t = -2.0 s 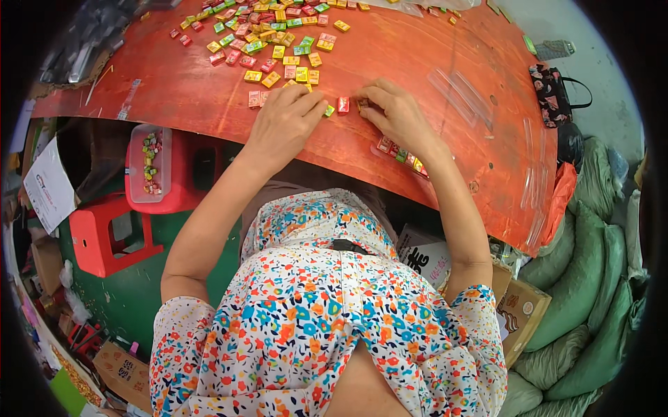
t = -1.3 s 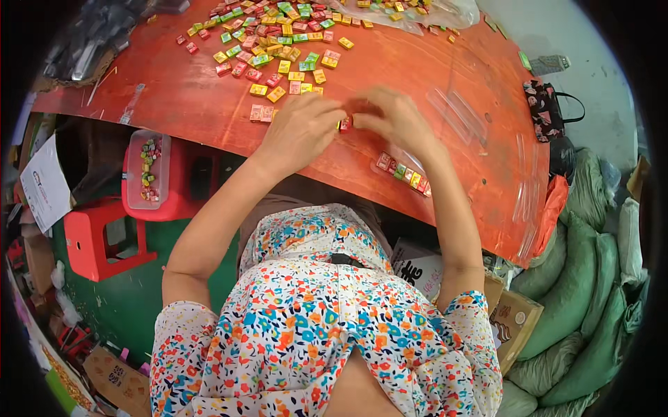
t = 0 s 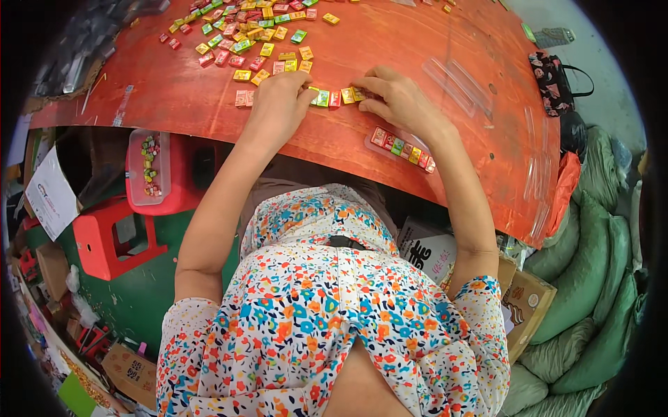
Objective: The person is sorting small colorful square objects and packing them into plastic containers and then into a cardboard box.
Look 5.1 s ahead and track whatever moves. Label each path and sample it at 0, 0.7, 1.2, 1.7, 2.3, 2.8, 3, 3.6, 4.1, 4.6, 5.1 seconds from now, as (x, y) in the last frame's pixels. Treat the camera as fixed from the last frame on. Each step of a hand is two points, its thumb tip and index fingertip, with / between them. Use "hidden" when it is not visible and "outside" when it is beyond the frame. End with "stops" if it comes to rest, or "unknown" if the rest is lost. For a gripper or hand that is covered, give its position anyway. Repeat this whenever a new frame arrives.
green wrapped candy: (299, 36) (299, 36) (299, 36) (309, 67) (318, 68) (373, 91) (374, 92) (407, 77) (368, 98) (303, 156) (291, 111)
left hand: (312, 92)/(307, 87) (312, 110)/(307, 99) (289, 96)/(284, 85) (288, 108)/(285, 98) (305, 111)/(301, 98) (315, 113)/(310, 96) (326, 110)/(321, 94) (374, 100)/(374, 85) (343, 115)/(339, 84) (299, 144)/(302, 124) (288, 101)/(291, 94)
right hand: (363, 102)/(355, 82) (357, 104)/(346, 83) (318, 51)/(316, 38) (320, 48)/(317, 39) (319, 75)/(325, 58) (376, 97)/(375, 80) (381, 97)/(375, 78) (405, 85)/(406, 69) (371, 107)/(369, 86) (313, 154)/(309, 137) (367, 101)/(362, 80)

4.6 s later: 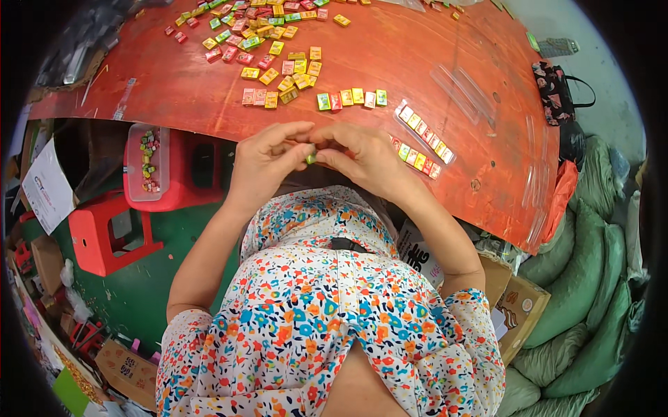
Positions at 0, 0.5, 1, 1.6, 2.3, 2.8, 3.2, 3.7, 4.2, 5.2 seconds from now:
red wrapped candy: (335, 101) (335, 101) (335, 101) (338, 101) (342, 101) (338, 100) (341, 100) (447, 86) (446, 87) hidden
green wrapped candy: (324, 101) (324, 101) (324, 101) (322, 100) (330, 104) (329, 103) (329, 101) (441, 80) hidden hidden
yellow wrapped candy: (347, 98) (347, 98) hidden hidden (352, 96) (348, 95) (352, 97) (454, 91) hidden hidden
yellow wrapped candy: (358, 96) (358, 96) hidden hidden (361, 93) (358, 92) (364, 98) (463, 96) hidden hidden
green wrapped candy: (310, 158) (298, 111) (266, 67) hidden hidden hidden hidden hidden hidden hidden
left hand: (306, 145)/(309, 125) (295, 101)/(298, 95) (262, 74)/(264, 60) (288, 100)/(290, 88) (320, 121)/(312, 105) (335, 115)/(331, 89) (343, 109)/(339, 89) (443, 89)/(448, 74) (428, 112)/(443, 73) (421, 146)/(432, 95)
right hand: (319, 156)/(316, 139) (373, 104)/(370, 83) (341, 83)/(339, 71) (330, 107)/(325, 84) (381, 100)/(372, 76) (369, 107)/(362, 84) (368, 105)/(366, 86) (458, 101)/(463, 88) (446, 106)/(462, 84) (463, 108)/(463, 93)

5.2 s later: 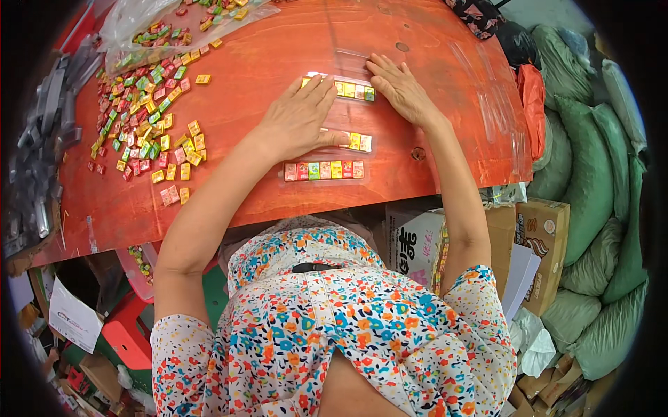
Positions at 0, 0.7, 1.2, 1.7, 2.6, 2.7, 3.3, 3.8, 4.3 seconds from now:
clear plastic candy tray: (339, 89) (313, 113) stops
clear plastic candy tray: (362, 63) (324, 84) stops
red wrapped candy: hidden (314, 108) (314, 108) (314, 108) hidden hidden hidden (339, 98) (324, 104)
left hand: (341, 147)/(329, 88) (314, 156)/(288, 103) (325, 158)/(303, 104) (324, 155)/(307, 103) (331, 156)/(298, 100) (331, 157)/(298, 100) (334, 155)/(298, 99) (333, 152)/(318, 100) (330, 154)/(307, 99)
right hand: (370, 80)/(368, 62) (340, 111)/(338, 99) (339, 113)/(337, 99) (338, 112)/(336, 98) (317, 108)/(314, 92) (318, 111)/(315, 94) (317, 107)/(321, 96) (343, 89)/(342, 84) (324, 97)/(324, 92)

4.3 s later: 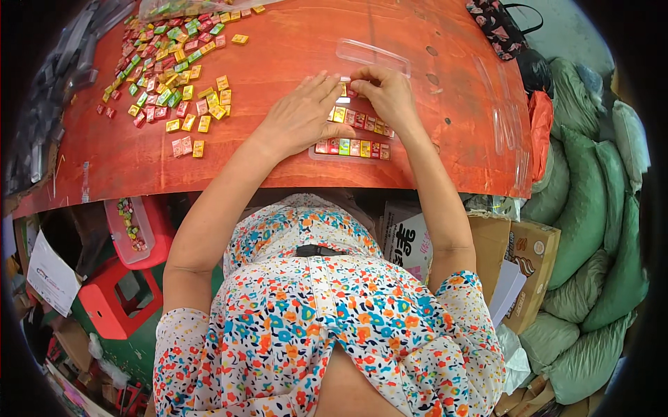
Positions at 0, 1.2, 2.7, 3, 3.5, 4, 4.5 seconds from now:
clear plastic candy tray: (345, 90) (360, 93) (349, 98) stops
clear plastic candy tray: (373, 57) (374, 56) (359, 64) stops
pink wrapped candy: (177, 148) (177, 148) (183, 149) (181, 157) (187, 167) (213, 156) (214, 155)
pink wrapped candy: (187, 145) (187, 145) (187, 145) (187, 145) (210, 144) (234, 145) (233, 144)
yellow wrapped candy: hidden (199, 147) (199, 147) (199, 147) (199, 147) (199, 147) (210, 131)
left hand: (351, 135)/(337, 80) (363, 140)/(350, 82) (190, 153)/(181, 141) (187, 159)/(176, 147) (192, 170)/(182, 157) (220, 163)/(209, 153) (217, 134)/(209, 120)
right hand: (353, 82)/(353, 77) (398, 65)/(394, 53) (190, 100)/(191, 89) (226, 152)/(217, 139) (195, 132)/(188, 124) (247, 134)/(238, 122) (237, 108)/(226, 97)

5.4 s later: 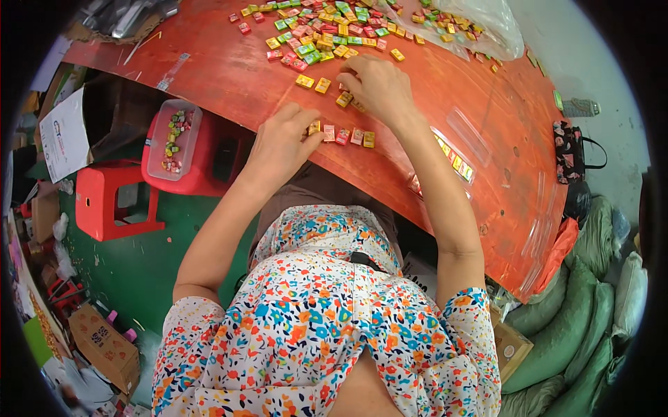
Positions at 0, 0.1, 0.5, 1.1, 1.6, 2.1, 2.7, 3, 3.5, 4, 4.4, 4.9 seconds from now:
pink wrapped candy: (329, 133) (329, 133) (329, 133) (329, 133) (329, 133) (370, 137) (460, 127) (463, 129) hidden hidden hidden hidden
red wrapped candy: (342, 137) (342, 137) (342, 137) (342, 137) (342, 137) (385, 142) (469, 135) (472, 137) hidden hidden hidden hidden
pink wrapped candy: (357, 137) (357, 137) (357, 137) (357, 137) (357, 137) (393, 142) (472, 140) (474, 141) hidden hidden hidden hidden
yellow wrapped candy: (314, 128) (315, 128) (315, 128) (315, 128) (315, 128) (355, 135) (454, 121) (456, 123) hidden hidden hidden hidden
yellow wrapped candy: (369, 139) (369, 139) (369, 139) (369, 139) (369, 139) (428, 141) (477, 146) (479, 148) hidden hidden hidden hidden
red wrapped candy: hidden hidden hidden (285, 98) (305, 130) (345, 137) hidden hidden hidden hidden (456, 123) (456, 123)
green wrapped candy: hidden hidden hidden (377, 104) (380, 139) hidden hidden hidden hidden hidden (486, 158) (486, 158)
left hand: (319, 132)/(314, 121) (308, 114)/(303, 103) (284, 62)/(292, 49) (286, 107)/(284, 91) (310, 143)/(313, 113) (366, 144)/(365, 126) (446, 130)/(454, 114) (438, 146)/(455, 114) (445, 121)/(448, 116) (436, 129)/(441, 118) (402, 163)/(413, 140) (396, 151)/(398, 132)
right hand: (340, 76)/(347, 71) (339, 70)/(344, 65) (318, 60)/(310, 54) (376, 106)/(380, 90) (375, 151)/(378, 121) (389, 149)/(393, 130) (470, 148)/(475, 135) (471, 152)/(482, 134) (457, 151)/(463, 129) (475, 161)/(479, 141) (473, 216)/(490, 203) (480, 204)/(494, 196)

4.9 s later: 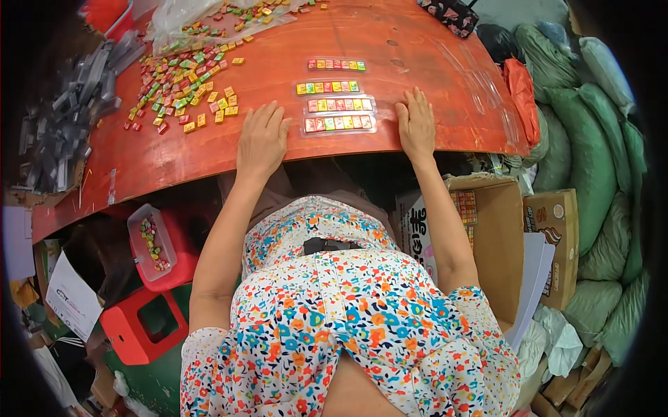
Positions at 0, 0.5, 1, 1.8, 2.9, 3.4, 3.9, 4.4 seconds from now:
clear plastic candy tray: (339, 124) (339, 124) (339, 124) (341, 132) (333, 93) (336, 69) (363, 93) (484, 242)
clear plastic candy tray: (340, 105) (340, 105) (340, 105) (340, 105) (333, 95) (337, 71) (365, 96) (484, 242)
clear plastic candy tray: (328, 88) (328, 88) (328, 88) (328, 88) (333, 101) (335, 76) (361, 98) (481, 242)
clear plastic candy tray: (336, 65) (336, 65) (336, 65) (336, 65) (336, 65) (335, 79) (361, 102) (479, 243)
left hand: (288, 122)/(280, 108) (292, 119)/(283, 112) (285, 122)/(279, 114) (309, 127)/(301, 128) (299, 95)/(285, 90) (307, 64)/(299, 72) (332, 67)/(331, 71) (410, 155)/(424, 136)
right hand: (399, 105)/(408, 90) (401, 105)/(412, 91) (396, 104)/(408, 91) (371, 132)/(379, 123) (354, 93)/(365, 84) (356, 67)/(359, 80) (375, 100)/(375, 109) (487, 258)/(486, 255)

